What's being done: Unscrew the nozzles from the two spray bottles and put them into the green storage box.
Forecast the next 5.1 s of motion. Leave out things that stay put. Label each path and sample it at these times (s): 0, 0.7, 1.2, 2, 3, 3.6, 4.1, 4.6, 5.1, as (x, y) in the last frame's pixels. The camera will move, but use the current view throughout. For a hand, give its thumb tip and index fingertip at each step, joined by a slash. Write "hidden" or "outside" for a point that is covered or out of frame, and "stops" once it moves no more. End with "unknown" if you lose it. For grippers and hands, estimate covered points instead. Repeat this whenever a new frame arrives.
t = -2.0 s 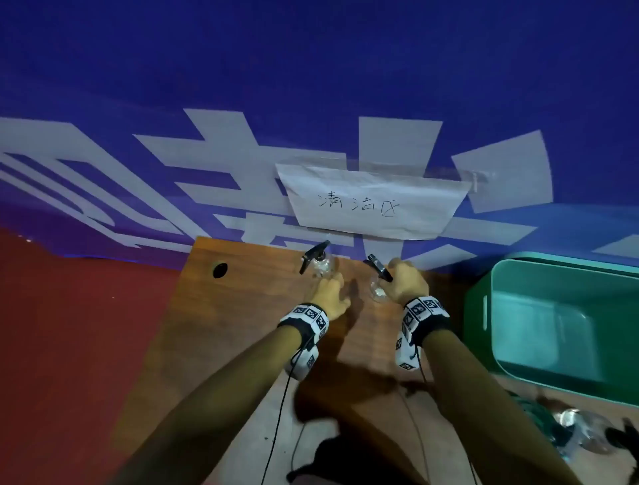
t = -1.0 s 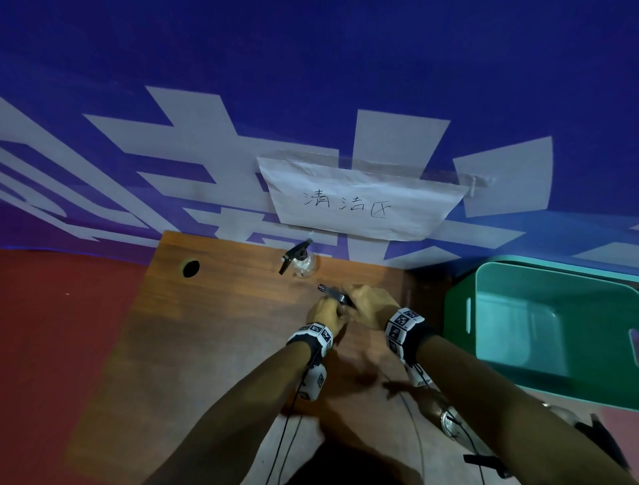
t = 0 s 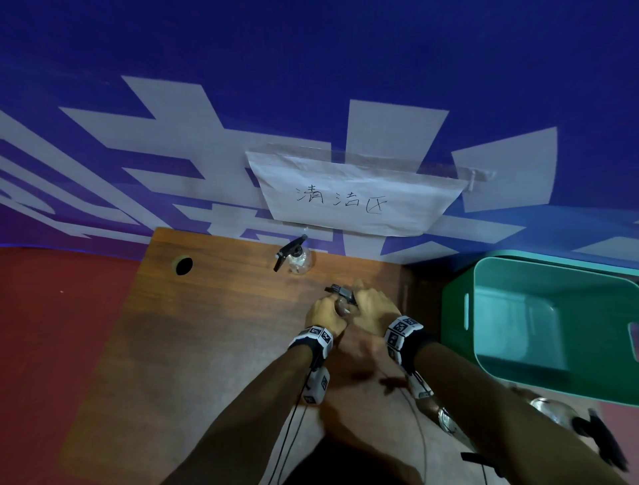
small clear spray bottle with black nozzle: (297, 257) (297, 257) (298, 256) (282, 269) (308, 337) (308, 334) (308, 334) (309, 338) (326, 339)
left hand: (344, 309)/(343, 307) (350, 314)/(343, 308) (295, 271)/(287, 257) (283, 271)/(281, 274) (295, 344)/(297, 343) (304, 360)/(294, 329) (315, 347)/(311, 323) (321, 350)/(312, 320) (325, 357)/(322, 335)
right hand: (351, 313)/(354, 300) (346, 306)/(357, 294) (336, 316)/(354, 290) (327, 291)/(337, 263) (330, 331)/(321, 324) (338, 332)/(331, 328) (312, 338)/(321, 325) (314, 338)/(322, 327) (333, 340)/(337, 329)

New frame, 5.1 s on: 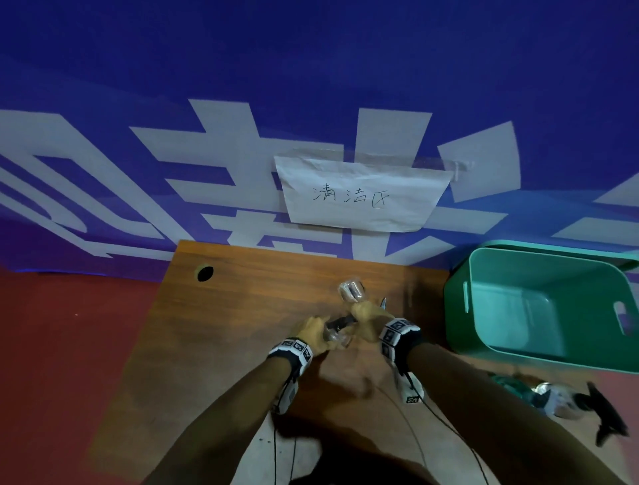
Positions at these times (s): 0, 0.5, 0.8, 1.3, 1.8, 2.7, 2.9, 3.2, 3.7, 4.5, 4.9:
small clear spray bottle with black nozzle: (354, 293) (354, 293) (359, 300) (361, 308) (434, 283) (509, 313) (492, 319) (488, 323) (483, 310) (476, 298) (467, 296)
small clear spray bottle with black nozzle: (339, 331) (415, 291) (439, 292) (439, 288) (477, 279) (527, 314) (527, 314) (519, 321) (517, 318) (525, 299) (527, 300)
green storage box: (544, 308) (544, 308) (544, 308) (544, 308) (544, 308) (544, 308) (544, 308) (544, 308) (544, 308) (523, 309) (528, 310)
left hand: (339, 346)/(336, 328) (362, 327)/(377, 305) (361, 336)/(375, 311) (380, 333)/(376, 313) (448, 289)/(442, 286) (536, 313)/(529, 313) (520, 316)/(518, 315) (514, 325)/(510, 324) (508, 304)/(507, 303) (514, 293)/(506, 288) (548, 284)/(518, 271)
right hand: (346, 327)/(349, 319) (427, 288)/(439, 292) (462, 294)/(469, 302) (464, 292)/(470, 294) (533, 281)/(540, 276) (587, 312)/(574, 309) (577, 313)/(568, 312) (573, 322)/(571, 328) (569, 318)/(565, 323) (581, 302)/(577, 298) (598, 288)/(601, 281)

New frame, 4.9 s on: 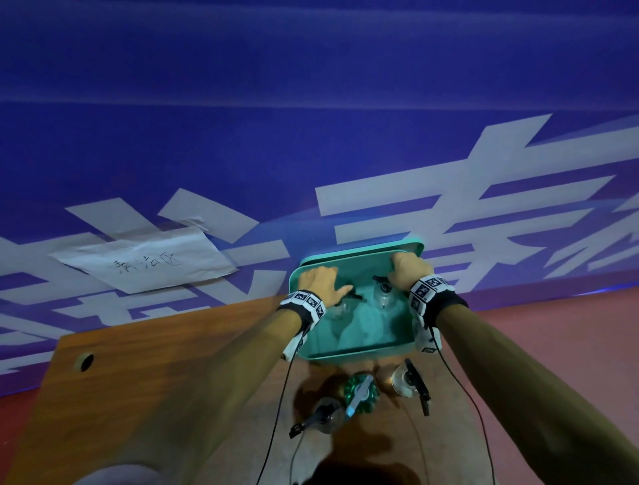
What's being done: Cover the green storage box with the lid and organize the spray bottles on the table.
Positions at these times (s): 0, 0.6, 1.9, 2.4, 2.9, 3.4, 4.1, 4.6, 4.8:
green box lid: (361, 249) (356, 250) (357, 248) (358, 242) (363, 266) (363, 284) (364, 298) stops
green storage box: (360, 308) (360, 309) (365, 356) stops
left hand: (350, 284)/(330, 279) (309, 269)/(299, 260) (302, 256)/(306, 252) (296, 243)/(300, 241) (291, 280)/(294, 277) (299, 322)/(303, 306) (308, 330)/(295, 329) (306, 340)/(295, 341) (305, 342)/(296, 338)
right hand: (392, 274)/(396, 267) (402, 258)/(410, 239) (405, 230)/(425, 237) (418, 209)/(438, 215) (427, 247)/(454, 237) (435, 289)/(447, 301) (433, 302)/(446, 310) (428, 300)/(439, 307) (432, 303)/(443, 311)

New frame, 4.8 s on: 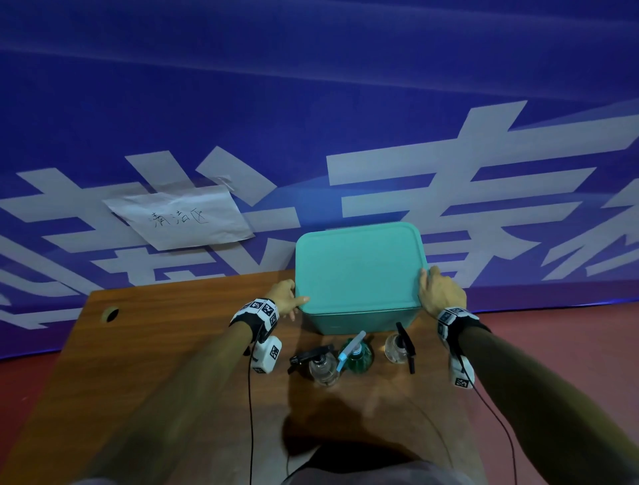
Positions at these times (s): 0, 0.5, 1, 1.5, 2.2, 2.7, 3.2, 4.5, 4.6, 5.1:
left hand: (308, 299)/(300, 296) (307, 297)/(301, 296) (306, 296)/(299, 295) (305, 297)/(296, 297) (304, 275)/(296, 281) (304, 258)/(297, 269) (309, 247)/(301, 245) (311, 245)/(310, 246) (311, 245)/(310, 246) (326, 259)/(298, 244)
right hand: (423, 270)/(433, 280) (425, 273)/(434, 282) (424, 274)/(433, 283) (420, 275)/(430, 286) (418, 266)/(427, 276) (413, 253)/(421, 264) (408, 247)/(417, 245) (402, 233)/(407, 238) stops

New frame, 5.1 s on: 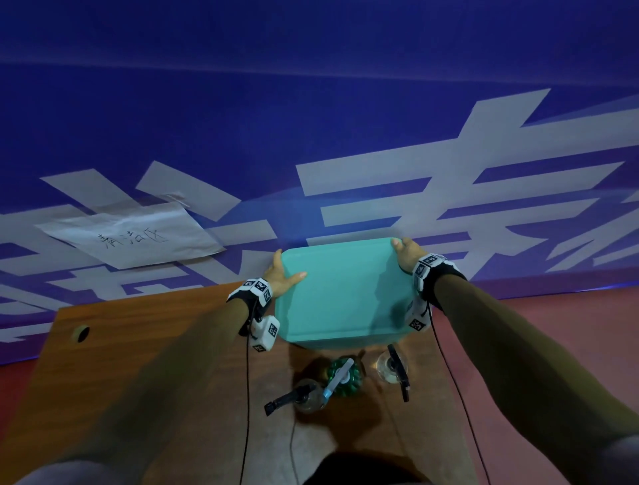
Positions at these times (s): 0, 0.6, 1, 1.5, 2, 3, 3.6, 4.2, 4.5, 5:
tall clear spray bottle with black nozzle: (306, 395) (306, 395) (306, 395) (306, 395) (306, 395) (307, 400) (222, 387) (147, 354) (153, 325) (165, 294)
green spray bottle with blue nozzle: (343, 376) (343, 376) (343, 376) (343, 376) (343, 376) (341, 384) (284, 393) (226, 328) (221, 316) (205, 298)
left hand: (308, 273)/(278, 253) (307, 288)/(270, 256) (306, 299)/(268, 265) (301, 311)/(265, 271) (305, 364)/(296, 350) (305, 402)/(293, 385) (207, 381)/(190, 378) (127, 344)/(110, 343) (134, 311)/(121, 313) (147, 276)/(139, 275)
right hand: (394, 240)/(402, 245) (392, 260)/(411, 240) (384, 275)/(390, 249) (385, 286)/(385, 263) (329, 342)/(339, 334) (340, 377)/(344, 377) (265, 393)/(275, 384) (197, 321)/(212, 317) (195, 305)/(199, 294) (176, 287)/(192, 285)

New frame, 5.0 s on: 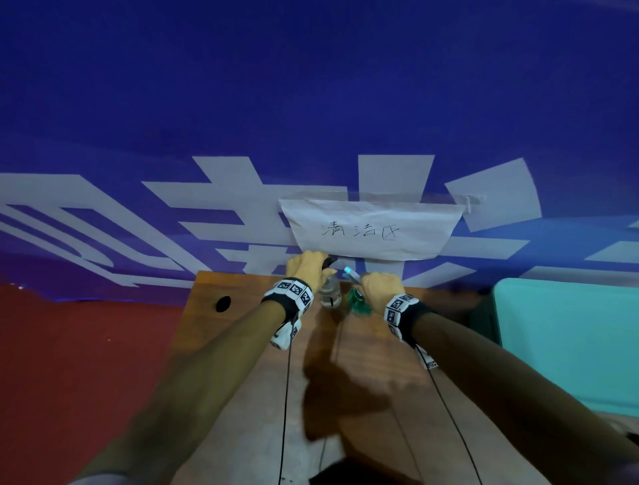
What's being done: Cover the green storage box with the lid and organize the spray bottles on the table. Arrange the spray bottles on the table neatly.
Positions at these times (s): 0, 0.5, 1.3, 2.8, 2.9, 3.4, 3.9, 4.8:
round clear spray bottle with black nozzle: (633, 450) (633, 450) (633, 450) (584, 469) (559, 459) (427, 391) (406, 323) (398, 295)
left hand: (332, 267)/(321, 264) (329, 270)/(322, 262) (424, 325)/(423, 303) outside/(563, 442) outside/(542, 442) (438, 418)/(416, 379) (406, 340)/(395, 322) (385, 318)/(376, 314)
right hand: (357, 284)/(370, 284) (358, 281)/(368, 277) (449, 338)/(456, 327) outside (621, 475)/(621, 471) (457, 387)/(469, 396) (421, 310)/(425, 317) (407, 287)/(409, 287)

